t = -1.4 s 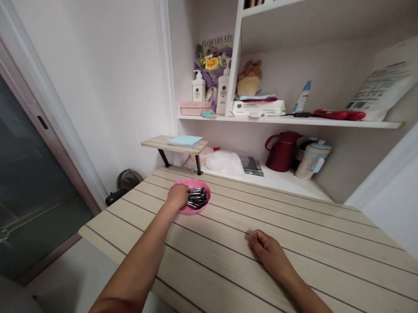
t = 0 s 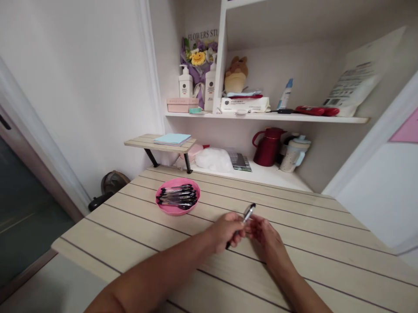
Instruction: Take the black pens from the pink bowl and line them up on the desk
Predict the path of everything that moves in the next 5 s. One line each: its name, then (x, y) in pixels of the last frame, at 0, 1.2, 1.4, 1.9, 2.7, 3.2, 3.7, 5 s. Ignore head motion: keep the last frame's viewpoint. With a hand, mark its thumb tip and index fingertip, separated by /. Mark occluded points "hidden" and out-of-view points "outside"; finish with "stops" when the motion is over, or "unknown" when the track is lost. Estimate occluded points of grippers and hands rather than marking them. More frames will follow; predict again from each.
black pen: (239, 228) (262, 256) (259, 253) (255, 251) (255, 251) (256, 250) (255, 252) (253, 233)
clear and black pen cap: (250, 211) (288, 228) (280, 231) hidden hidden (272, 238) hidden (265, 231)
left hand: (244, 224)/(245, 223) (270, 251)/(273, 247) (269, 246)/(269, 241) (263, 236)/(262, 242) (260, 233)/(262, 241) (260, 233)/(262, 241) (261, 233)/(262, 241) (252, 223)/(251, 219)
right hand: (262, 222)/(250, 219) (292, 215)/(290, 220) (280, 215)/(274, 223) (261, 220)/(264, 229) (264, 221)/(263, 228) (266, 220)/(261, 227) (265, 221)/(262, 227) (253, 229)/(257, 233)

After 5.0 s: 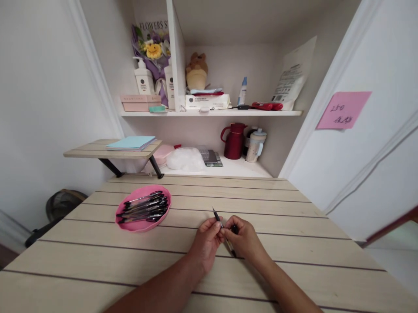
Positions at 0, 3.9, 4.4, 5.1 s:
black pen: (224, 233) (285, 193) (285, 193) (279, 192)
clear and black pen cap: (234, 229) (294, 194) (290, 189) (287, 189)
left hand: (221, 224)/(221, 219) (233, 231)/(232, 233) unknown
right hand: (223, 230)/(227, 233) (305, 199)/(303, 200) (294, 193)/(296, 196) (282, 196)/(285, 200)

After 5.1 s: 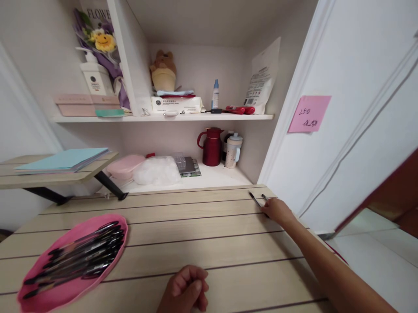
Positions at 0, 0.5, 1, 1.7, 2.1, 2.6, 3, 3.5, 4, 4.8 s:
black pen: (259, 203) (267, 204) stops
right hand: (263, 208)/(266, 212) (272, 209)/(275, 212) (281, 206)/(278, 208) (274, 208)/(276, 211) (273, 207)/(274, 209) (275, 209)/(276, 211) (275, 209)/(276, 211) (276, 207)/(277, 210) (274, 213)/(278, 218) (274, 211)/(282, 220)

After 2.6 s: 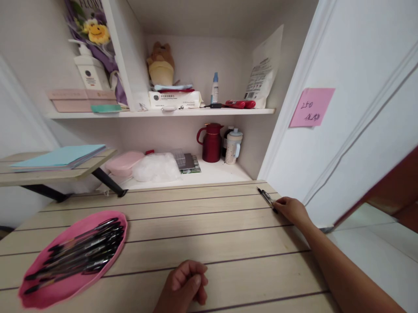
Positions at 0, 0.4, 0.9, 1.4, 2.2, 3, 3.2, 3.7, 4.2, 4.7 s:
black pen: hidden hidden hidden hidden hidden hidden hidden (116, 233) (210, 281) (205, 297)
clear and black pen cap: hidden hidden hidden hidden hidden hidden hidden (135, 218) (219, 252) (211, 255)
left hand: (203, 276)/(205, 273) (203, 276)/(205, 273) (204, 276)/(204, 274) (204, 276)/(204, 274) (204, 276)/(205, 274) (143, 251)/(153, 235) (95, 236)/(101, 231) (121, 241)/(126, 237) (221, 290)/(222, 266) (216, 286)/(217, 280)
right hand: (275, 204)/(275, 206) (275, 204)/(275, 207) (275, 202)/(276, 205) (273, 208)/(278, 214) (273, 207)/(282, 215) (243, 289)/(255, 304) (235, 299)/outside (203, 280)/(211, 299) (209, 245)/(206, 263) (208, 248)/(208, 259)

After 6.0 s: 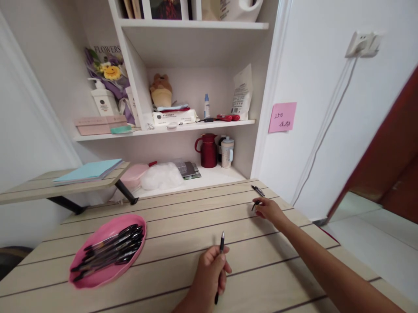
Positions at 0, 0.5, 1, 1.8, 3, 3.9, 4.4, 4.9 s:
black pen: (219, 267) (221, 258) (221, 257) (222, 259) (220, 273) (220, 269) stops
clear and black pen cap: (255, 205) (250, 193) (250, 196) (253, 192) stops
right hand: (257, 208)/(252, 204) (253, 196)/(250, 193) (254, 200)/(257, 202) (255, 200)/(255, 204) (221, 235)/(225, 244) (224, 234)/(224, 243) (225, 233)/(224, 240) (236, 220)/(241, 222)

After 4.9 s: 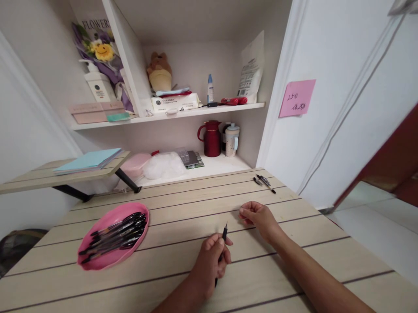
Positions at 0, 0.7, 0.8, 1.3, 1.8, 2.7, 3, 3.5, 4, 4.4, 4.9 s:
black pen: (221, 255) (222, 254) (222, 254) (222, 256) (222, 256) (223, 256) (221, 252) (213, 236) (250, 192) (263, 189) (263, 189)
left hand: (226, 239)/(230, 244) (226, 238)/(232, 245) (226, 238)/(232, 245) (226, 239)/(232, 247) (225, 239)/(232, 246) (225, 240)/(232, 247) (222, 236)/(229, 240) (210, 228)/(211, 227) (207, 227)/(215, 220) (211, 228)/(216, 223) (211, 228)/(217, 224)
right hand: (239, 209)/(244, 212) (267, 190)/(269, 192) (266, 189)/(268, 191) (264, 188)/(267, 189) (262, 184)/(266, 187) (262, 185)/(267, 187) (266, 187)/(268, 193) (225, 256)/(227, 256) (258, 201)/(257, 203) (266, 193)/(268, 196) (267, 193)/(269, 195)

